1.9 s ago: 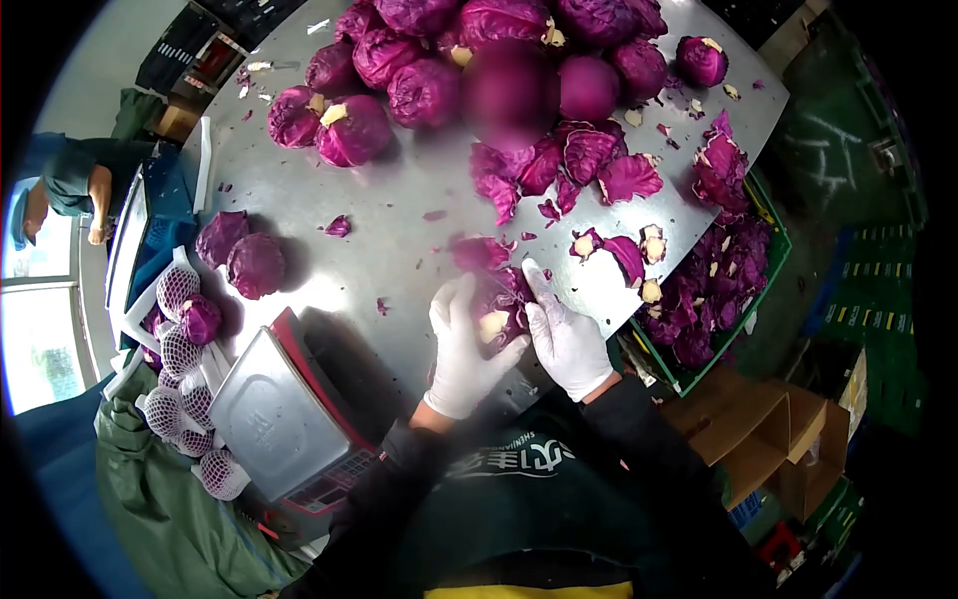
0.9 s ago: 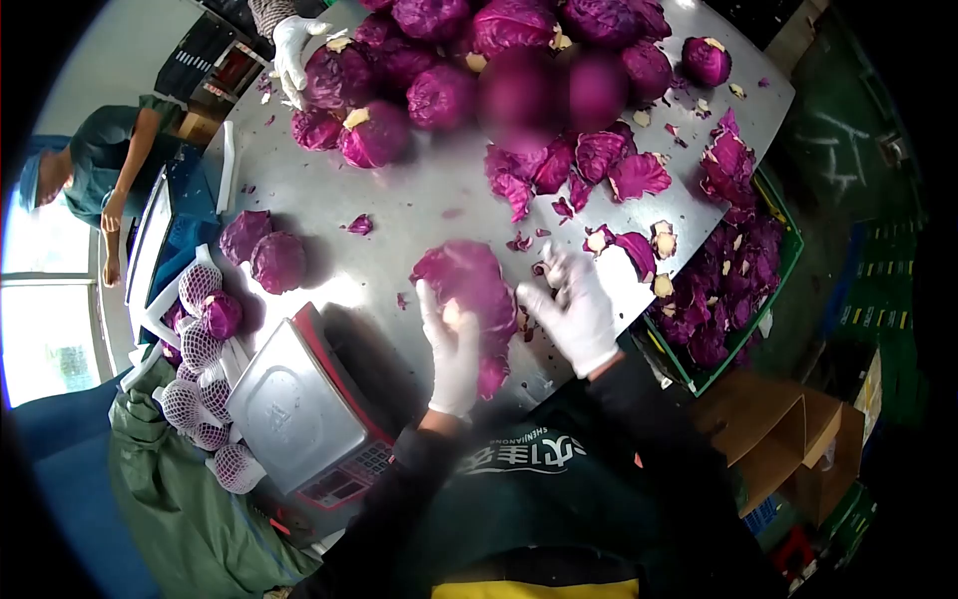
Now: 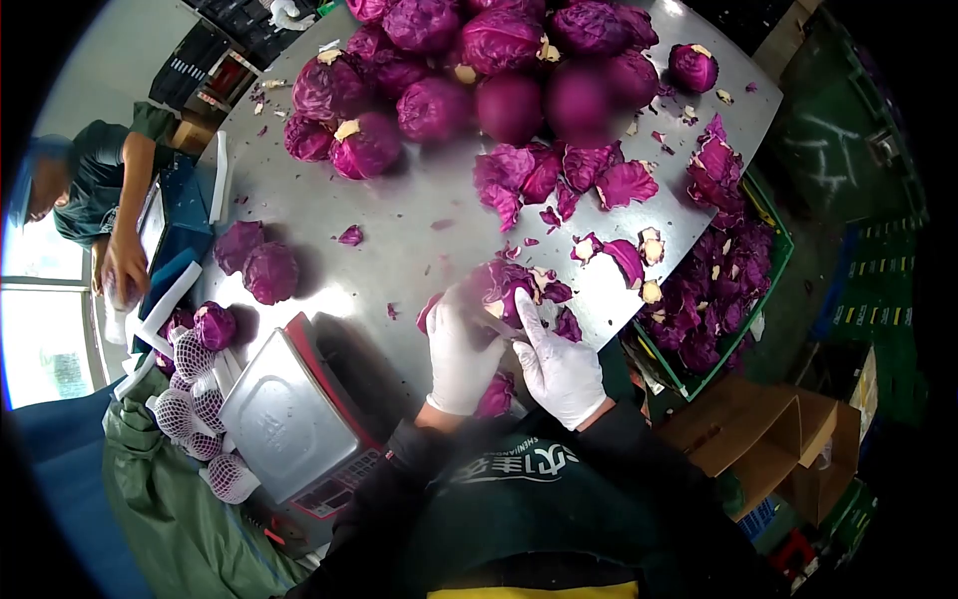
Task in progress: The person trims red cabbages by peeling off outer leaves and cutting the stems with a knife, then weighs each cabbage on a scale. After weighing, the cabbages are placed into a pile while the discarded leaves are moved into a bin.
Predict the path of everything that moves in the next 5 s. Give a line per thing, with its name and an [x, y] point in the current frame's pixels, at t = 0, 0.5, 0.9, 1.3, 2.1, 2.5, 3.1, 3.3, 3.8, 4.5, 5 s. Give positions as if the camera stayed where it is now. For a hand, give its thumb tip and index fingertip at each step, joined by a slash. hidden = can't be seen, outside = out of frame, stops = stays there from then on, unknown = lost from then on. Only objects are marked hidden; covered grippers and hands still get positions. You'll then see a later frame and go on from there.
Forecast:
trimming knife: [509, 329] [510, 280] [557, 244] [519, 288] [519, 273] [616, 248] [431, 251] [412, 263] [484, 191] [505, 207] [722, 223]
red cabbage: [491, 301] [491, 295] [481, 301] [480, 301] [465, 290] [403, 289] [384, 329] [374, 338] [335, 341] [225, 304] [240, 312]
red cabbage: [500, 40] [500, 40] [500, 40] [500, 40] [500, 40] [500, 40] [500, 40] [500, 40] [500, 40] [500, 40] [506, 2]
bunch of cabbage leaves: hidden hidden [507, 258] [507, 258] [491, 256] [578, 225] [678, 226] [678, 226] [678, 226] [678, 226] [747, 218]
left hand: [501, 332]/[475, 287] [512, 327]/[472, 277] [506, 332]/[453, 274] [504, 334]/[480, 268] [460, 313]/[435, 268] [342, 306]/[411, 266] [334, 339]/[393, 279] [354, 340]/[347, 291] [298, 328]/[339, 297] [240, 288]/[219, 275] [522, 79]/[517, 5]
right hand: [518, 347]/[523, 294] [526, 294]/[522, 258] [542, 271]/[555, 239] [499, 313]/[505, 269] [477, 302]/[518, 231] [598, 214]/[615, 198] [401, 321]/[401, 273] [397, 320]/[400, 290] [457, 215]/[459, 199] [484, 229]/[483, 203] [706, 221]/[707, 203]

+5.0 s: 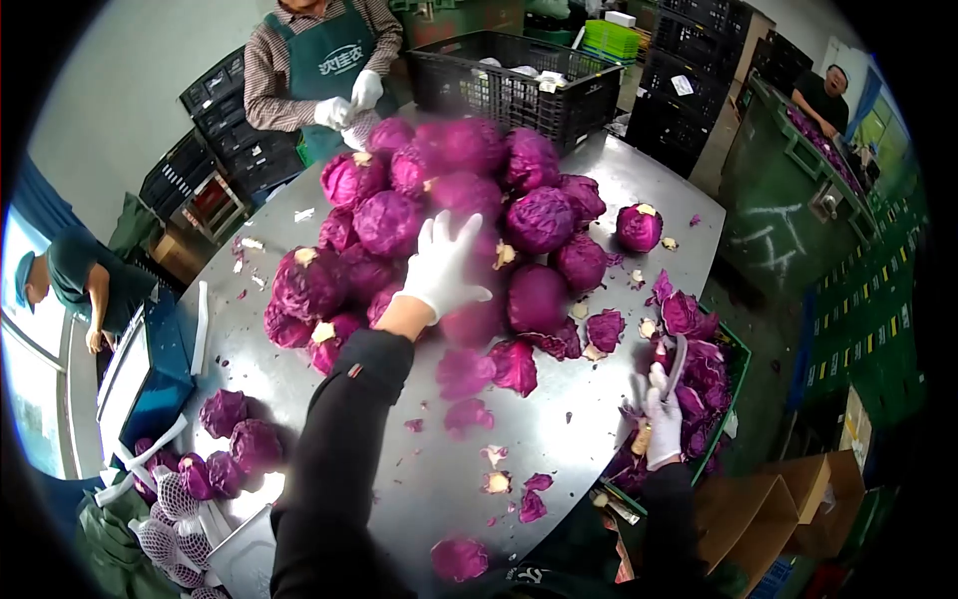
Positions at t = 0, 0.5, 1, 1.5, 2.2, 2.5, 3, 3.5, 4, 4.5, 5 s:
trimming knife: [669, 386] [470, 533] [568, 477] [474, 527] [469, 514] [483, 516] [464, 490] [503, 490] [501, 476] [501, 439] [464, 501]
red cabbage: [465, 207] [437, 342] [438, 481] [446, 527] [432, 530] [451, 510] [448, 498] [449, 512] [451, 510] [439, 511] [428, 514]
bunch of cabbage leaves: hidden hidden hidden hidden hidden hidden hidden [440, 464] [440, 464] [461, 465] [485, 471]
left hand: [480, 293]/[475, 216] [401, 334]/[457, 327] [384, 474]/[466, 469] [466, 546]/[422, 500] [454, 552]/[410, 511] [473, 532]/[419, 486] [473, 522]/[430, 472] [465, 532]/[409, 492] [465, 529]/[419, 492] [457, 539]/[417, 488] [433, 537]/[396, 507]
right hand: [653, 390]/[654, 370] [471, 554]/[450, 543] [550, 488]/[553, 463] [497, 553]/[494, 531] [468, 522]/[469, 512] [495, 527]/[490, 491] [477, 503]/[471, 471] [497, 502]/[500, 467] [486, 490]/[493, 454] [509, 459]/[514, 446] [454, 511]/[454, 493]

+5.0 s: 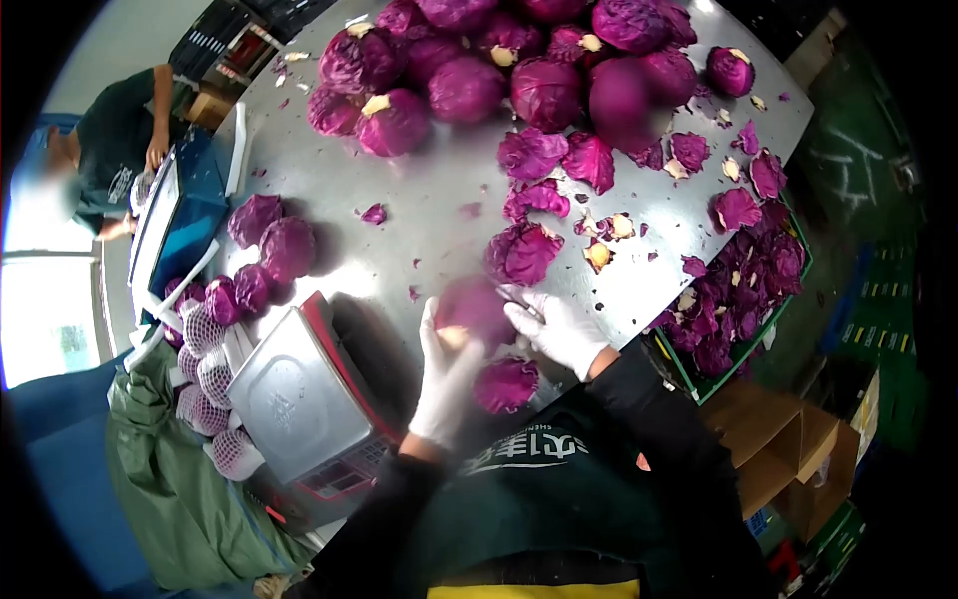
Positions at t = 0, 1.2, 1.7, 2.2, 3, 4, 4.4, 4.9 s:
trimming knife: [519, 302] [522, 304] [598, 215] [529, 293] [513, 239] [540, 253] [636, 169] [546, 255]
red cabbage: [474, 314] [501, 295] [520, 304] [506, 300] [517, 298] [474, 322] [476, 361] [451, 318]
bunch of cabbage leaves: [524, 252] [524, 252] [524, 252] [524, 252] [524, 252] [524, 252] [577, 244] [565, 234]
left hand: [478, 341]/[439, 303] [525, 322]/[484, 254] [535, 339]/[487, 269] [521, 335]/[465, 265] [525, 352]/[490, 261] [476, 351]/[452, 272] [448, 407]/[449, 287] [414, 386]/[407, 251]
right hand: [507, 311]/[507, 293] [533, 314]/[531, 261] [600, 214]/[603, 194] [520, 327]/[525, 275] [509, 271]/[517, 251] [529, 303]/[524, 267] [617, 212]/[647, 167] [511, 315]/[513, 259]

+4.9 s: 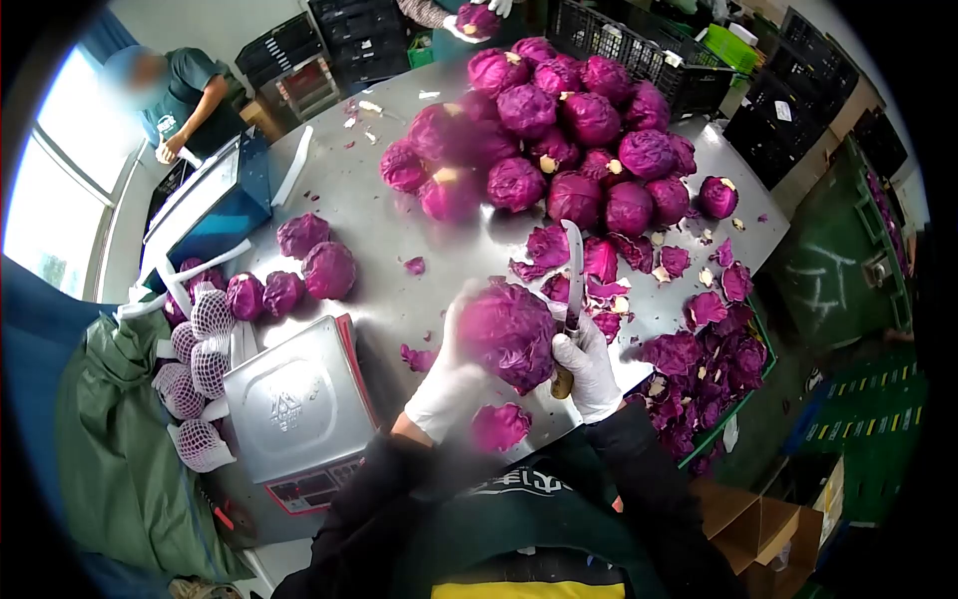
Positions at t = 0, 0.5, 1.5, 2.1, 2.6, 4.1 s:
trimming knife: [573, 304] [552, 308] [572, 323] [513, 324] [556, 310] [671, 401]
red cabbage: [504, 332] [489, 328] [468, 322] [241, 251] [260, 242] [270, 253]
left hand: [494, 355]/[479, 282] [449, 315]/[479, 304] [449, 309]/[447, 304] [259, 247]/[228, 244] [268, 244]/[250, 228] [657, 288]/[667, 254]
right hand: [546, 338]/[546, 307] [511, 359]/[522, 300] [503, 386]/[511, 353] [487, 340]/[485, 322] [535, 316]/[548, 287] [660, 396]/[664, 384]

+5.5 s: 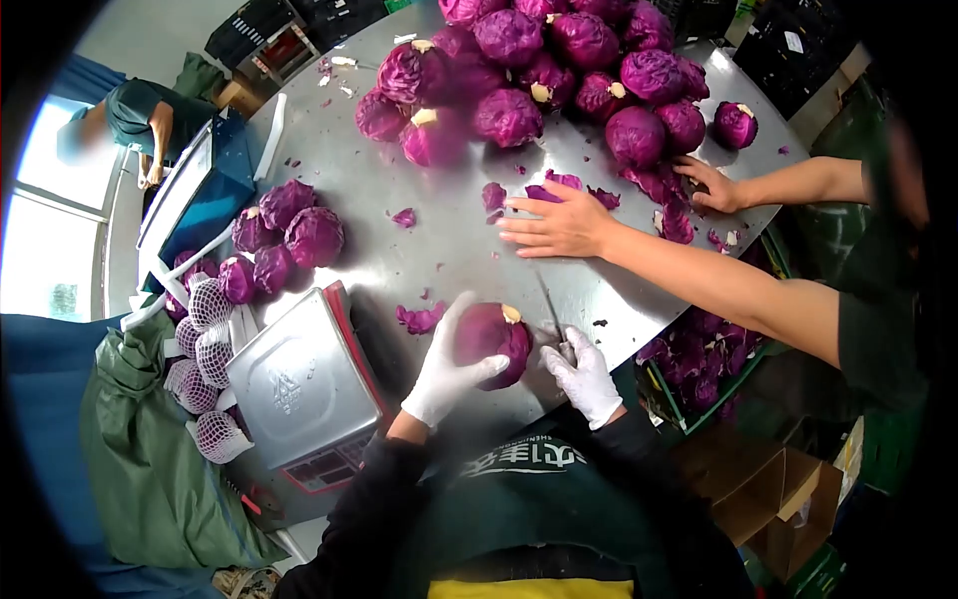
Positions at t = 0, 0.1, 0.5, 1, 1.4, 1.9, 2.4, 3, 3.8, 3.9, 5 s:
trimming knife: [558, 329] [556, 341] [515, 337] [514, 333] [527, 320] [527, 329] [540, 351] [509, 335] [521, 321] [537, 319] [507, 325]
red cabbage: [491, 344] [488, 353] [487, 349] [481, 346] [490, 349] [481, 362] [492, 353] [495, 349] [485, 350] stops
bunch of cabbage leaves: hidden hidden hidden hidden hidden hidden hidden hidden [509, 330] [517, 325] [580, 251]
left hand: [505, 362]/[472, 295] [504, 372]/[464, 306] [495, 361]/[462, 302] [495, 349]/[468, 299] [514, 366]/[480, 308] [478, 399]/[444, 336] [510, 381]/[442, 325] [512, 381]/[471, 307] [500, 387]/[451, 326] [495, 384]/[447, 325] [481, 380]/[467, 307]
right hand: [543, 347]/[541, 331] [550, 349]/[546, 329] [536, 363]/[535, 350] [532, 349]/[529, 329] [534, 329]/[531, 319] [509, 343]/[508, 332] [533, 376]/[534, 361] [522, 353]/[517, 308] [503, 354]/[513, 317] [533, 332]/[542, 310] [494, 343]/[489, 308]

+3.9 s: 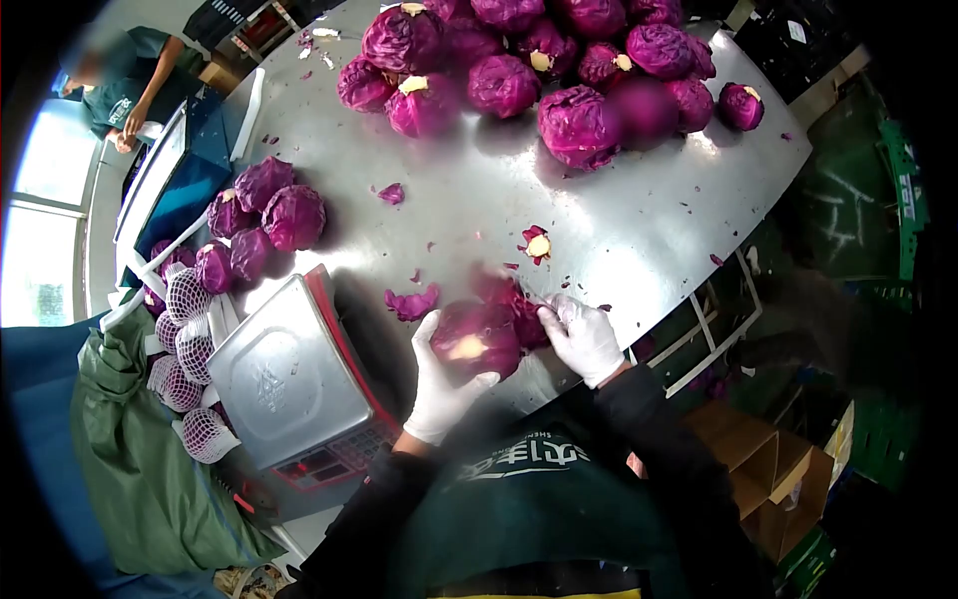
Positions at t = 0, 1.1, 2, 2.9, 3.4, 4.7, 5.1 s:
trimming knife: [539, 304] [508, 312] [490, 327] [510, 324] [592, 223] [532, 254] [532, 276]
red cabbage: [476, 341] [480, 335] [468, 329] [470, 334] [437, 308] [465, 320] [461, 318]
bunch of cabbage leaves: [519, 311] [589, 232] [589, 232] [589, 232] [592, 232] [614, 246] [614, 246]
left hand: [495, 375]/[441, 312] [480, 372]/[464, 293] [494, 353]/[443, 294] [488, 358]/[432, 309] [406, 333]/[422, 287] [435, 315]/[435, 280] [473, 358]/[425, 263]
right hand: [534, 318]/[543, 294] [494, 332]/[488, 293] [501, 346]/[497, 293] [507, 343]/[515, 293] [559, 257]/[587, 221] [508, 290]/[508, 264] [493, 308]/[508, 249]

